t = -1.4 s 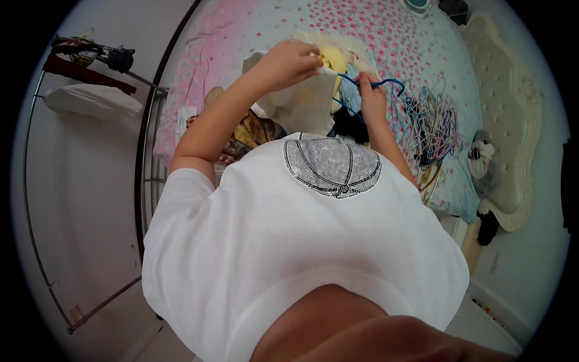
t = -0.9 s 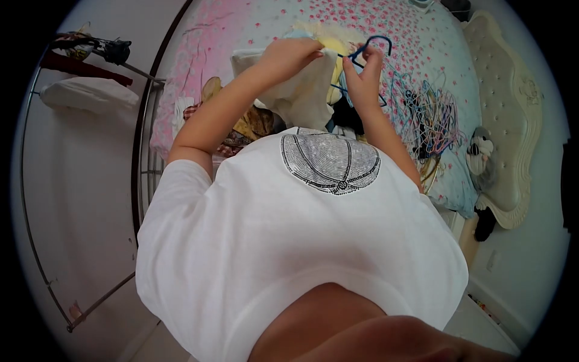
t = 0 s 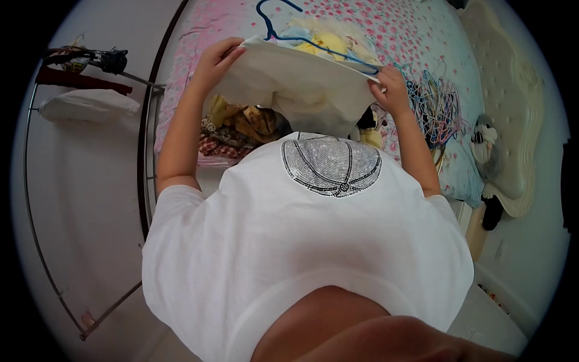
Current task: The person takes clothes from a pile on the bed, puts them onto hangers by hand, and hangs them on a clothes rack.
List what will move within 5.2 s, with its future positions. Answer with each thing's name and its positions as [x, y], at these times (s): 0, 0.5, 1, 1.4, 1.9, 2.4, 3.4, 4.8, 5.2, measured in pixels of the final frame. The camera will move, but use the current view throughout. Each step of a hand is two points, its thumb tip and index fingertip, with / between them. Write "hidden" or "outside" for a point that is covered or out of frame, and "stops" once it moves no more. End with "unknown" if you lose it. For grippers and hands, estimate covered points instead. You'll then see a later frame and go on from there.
white shirt: [303, 89] [308, 100] [306, 85] [308, 92] [305, 91] [296, 99] [257, 126] [104, 148] [90, 160]
blue plastic hanger: [276, 41] [290, 65] [276, 43] [302, 53] [336, 45] [311, 58] [232, 106] [68, 179] [67, 164]
left hand: [242, 50]/[242, 45] [265, 64]/[254, 64] [256, 49]/[249, 58] [278, 58]/[268, 63] [249, 59]/[238, 61] [247, 74]/[242, 70] [204, 133]/[205, 135] [83, 195]/[86, 191] [81, 173]/[82, 169]
right hand: [371, 82]/[380, 83] [369, 71]/[375, 73] [382, 67]/[382, 59] [362, 81]/[367, 81] [371, 74]/[376, 75] [353, 87]/[358, 84] [289, 95]/[297, 86] [150, 131]/[153, 124] [99, 180]/[96, 169]

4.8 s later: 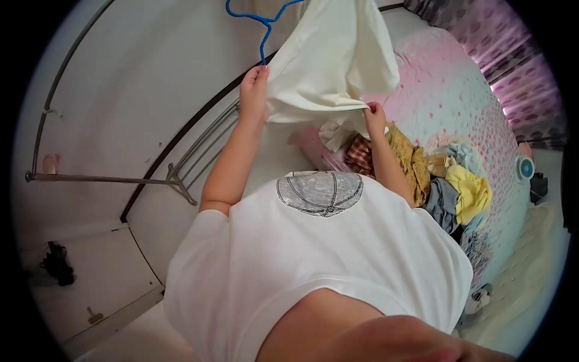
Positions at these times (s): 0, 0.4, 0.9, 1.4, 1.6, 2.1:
white shirt: [330, 65] [307, 51] [295, 44] [230, 2] [234, 0] outside
blue plastic hanger: [271, 24] [270, 10] outside outside outside outside
left hand: [265, 66]/[272, 68] [277, 42]/[277, 39] outside outside outside outside
right hand: [362, 107]/[367, 105] [297, 83]/[299, 66] [287, 27]/[279, 11] outside outside outside

